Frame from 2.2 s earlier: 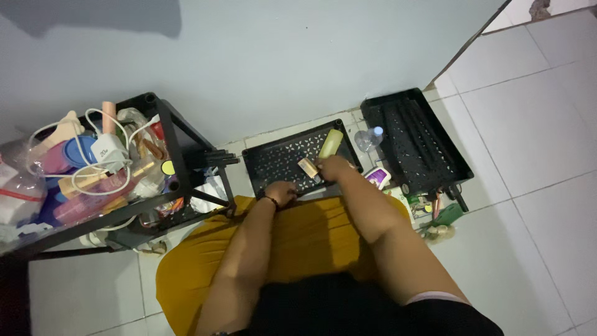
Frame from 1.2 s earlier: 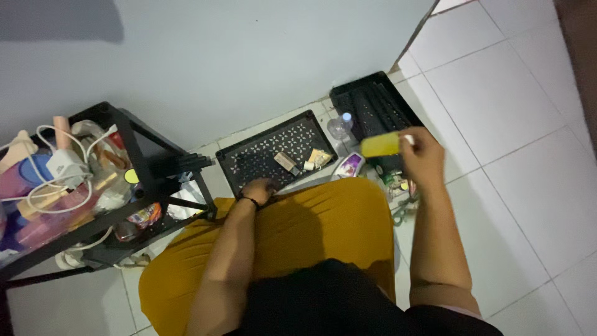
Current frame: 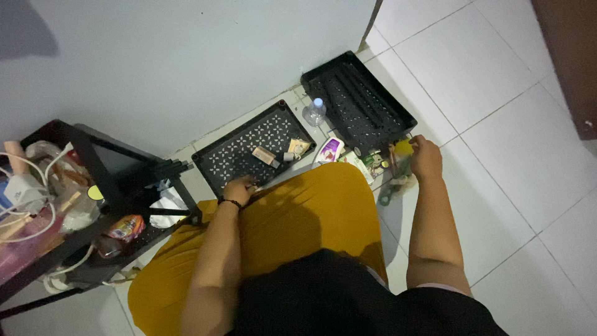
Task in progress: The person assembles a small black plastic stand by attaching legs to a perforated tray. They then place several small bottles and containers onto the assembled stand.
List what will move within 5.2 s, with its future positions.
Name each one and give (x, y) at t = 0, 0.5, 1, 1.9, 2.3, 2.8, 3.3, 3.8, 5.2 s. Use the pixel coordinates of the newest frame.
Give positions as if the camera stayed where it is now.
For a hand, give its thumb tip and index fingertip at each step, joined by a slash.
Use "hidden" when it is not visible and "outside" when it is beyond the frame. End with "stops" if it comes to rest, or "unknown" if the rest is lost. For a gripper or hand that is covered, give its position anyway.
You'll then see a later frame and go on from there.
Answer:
beige cosmetic bottle with black cap: (266, 157) (266, 157) (266, 157) (261, 163) (261, 163) (260, 162) (254, 163) (248, 163) hidden
crumpled beige packet: (298, 147) (298, 147) (295, 151) (289, 160) (287, 162) (280, 161) (284, 164) (279, 150) (394, 173)
left hand: (254, 188)/(252, 179) (258, 185)/(256, 182) (259, 186)/(251, 177) (269, 184)/(265, 166) (265, 183)/(265, 166) (263, 186)/(264, 166) (252, 191)/(258, 176) (248, 166)/(247, 166) (244, 173)/(238, 163)
right hand: (415, 149)/(413, 143) (399, 125)/(400, 114) (285, 163)/(278, 160) (295, 156)/(297, 150) (293, 158)/(297, 153) (283, 155)/(281, 150) (289, 160)/(292, 157) (278, 149)/(281, 143) (398, 172)/(402, 174)

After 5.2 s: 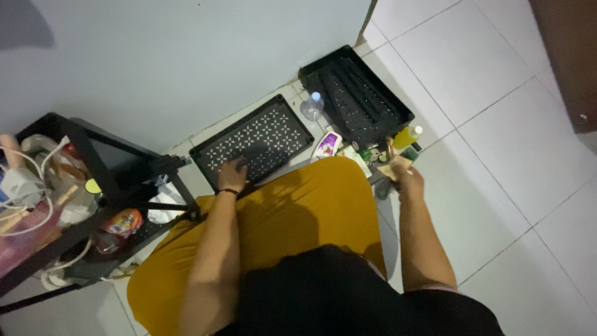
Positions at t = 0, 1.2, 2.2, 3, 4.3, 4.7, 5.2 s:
black perforated tray: (252, 145) (252, 150) (225, 134) (248, 148) (251, 132) (236, 119) (241, 131)
crumpled beige packet: (395, 167) hidden (378, 185) stops
left hand: (245, 168)/(239, 158) (222, 184)/(203, 178) (191, 167)/(195, 148) (223, 178)/(228, 163) (188, 167)/(182, 154) (180, 167)/(172, 157) (168, 184)/(158, 162)
right hand: (398, 166)/(402, 169) (379, 165)/(388, 154) (309, 89)/(273, 98) (283, 131)/(282, 134) (213, 124)/(232, 93) (222, 189)/(207, 183) (307, 106)/(317, 92)

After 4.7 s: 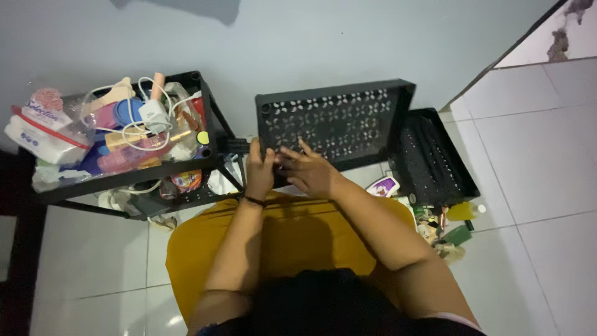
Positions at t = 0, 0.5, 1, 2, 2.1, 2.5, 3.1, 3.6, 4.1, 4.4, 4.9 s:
black perforated tray: (334, 128) (330, 139) (331, 160) (322, 165) (324, 163) (328, 139) (312, 147) (311, 153) (316, 156) stops
left hand: (272, 149)/(266, 139) (259, 158)/(255, 138) (264, 151)/(262, 145) (262, 165)/(258, 159) (264, 164)/(259, 158) (260, 144)/(248, 144) (253, 152)/(247, 150) (266, 157)/(258, 153) (268, 177)/(265, 165) stops
right hand: (293, 181)/(283, 171) (389, 140)/(401, 131) (394, 141)/(395, 138) (349, 188)/(346, 169) (355, 182)/(357, 161) (392, 147)/(400, 131) (366, 160)/(371, 152) (362, 182)/(367, 177) (365, 170)/(368, 170) (363, 169)/(367, 168) (395, 156)/(394, 160)

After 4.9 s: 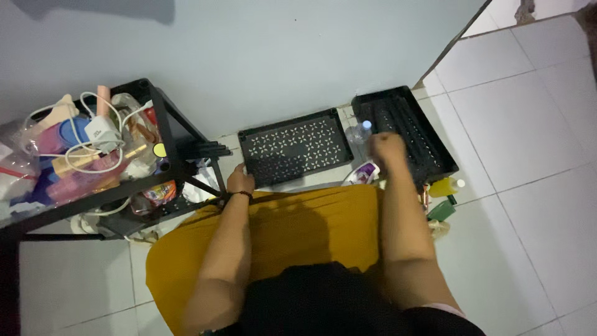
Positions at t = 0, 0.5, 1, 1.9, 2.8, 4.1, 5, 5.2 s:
black plastic leg: hidden (409, 134) (409, 119) (348, 95) (341, 93) (344, 86) stops
black plastic leg: hidden hidden hidden hidden hidden (393, 122) (382, 114) (316, 124)
left hand: (250, 175)/(243, 163) (249, 173)/(245, 163) (259, 176)/(257, 165) (258, 182)/(255, 166) (257, 180)/(255, 166) (258, 176)/(256, 162) stops
right hand: (374, 137)/(374, 142) (414, 153)/(417, 152) (425, 125)/(429, 120) (363, 83)/(365, 80) (345, 75)/(353, 71) (385, 146)/(392, 145) (396, 122)/(400, 116) (337, 119)/(338, 114)

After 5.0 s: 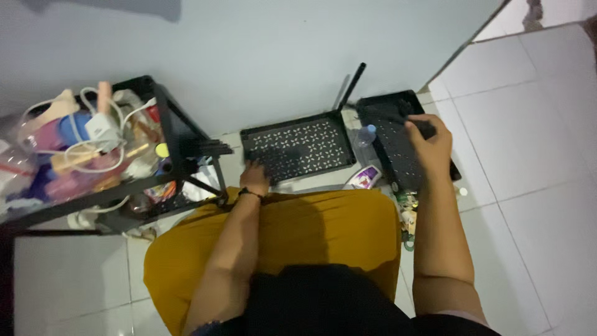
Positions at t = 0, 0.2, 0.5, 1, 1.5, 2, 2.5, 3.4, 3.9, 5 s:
black plastic leg: (392, 118) (323, 126) (260, 124) (247, 126) (237, 109) stops
black plastic leg: hidden hidden hidden hidden hidden hidden hidden (411, 131) (411, 135) (258, 140)
black plastic leg: hidden hidden hidden hidden hidden hidden hidden (420, 129) (423, 132) (346, 162)
left hand: (269, 178)/(263, 165) (266, 174)/(261, 165) (262, 176)/(255, 162) (264, 178)/(252, 160) (265, 179)/(249, 156) (263, 178)/(248, 154) (261, 175)/(250, 155) (269, 181)/(270, 178) (266, 178)/(266, 173) (259, 158)/(256, 152)
right hand: (406, 127)/(409, 121) (346, 122)/(347, 116) (268, 122)/(270, 114) (249, 128)/(249, 123) (234, 106)/(235, 98) (231, 104)/(234, 89) (297, 125)/(295, 111) (421, 159)/(437, 154) (420, 162)/(431, 156) (372, 163)/(368, 156)

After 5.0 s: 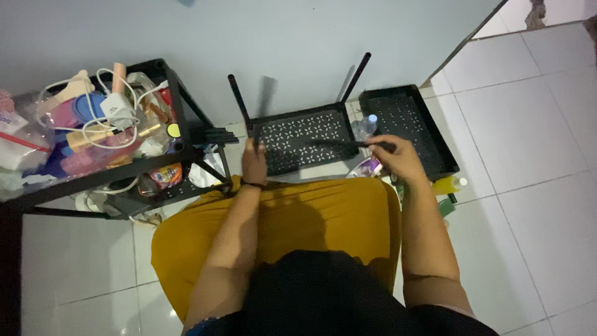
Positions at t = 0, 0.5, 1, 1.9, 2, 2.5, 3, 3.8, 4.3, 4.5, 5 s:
black plastic leg: (259, 126) (248, 108) (253, 112) (232, 133) (228, 130) (240, 137) (252, 153) (242, 152) stops
black plastic leg: (347, 144) (380, 140) (365, 134) (375, 133) (371, 131) (371, 131) (371, 131) (371, 131) (367, 132) stops
left hand: (261, 143)/(257, 138) (254, 143)/(257, 147) (263, 148)/(265, 143) (247, 147)/(251, 150) (252, 153)/(249, 151) (256, 161)/(253, 159) (260, 166)/(254, 158) (245, 134)/(247, 151) stops
right hand: (371, 146)/(368, 140) (392, 132)/(394, 133) (369, 123)/(377, 122) (380, 120)/(391, 116) (382, 119)/(397, 105) (309, 145)/(307, 142) (309, 152)/(307, 149) (368, 122)/(389, 119) (393, 107)/(375, 125) (389, 106)/(372, 123) (382, 152)/(397, 147)

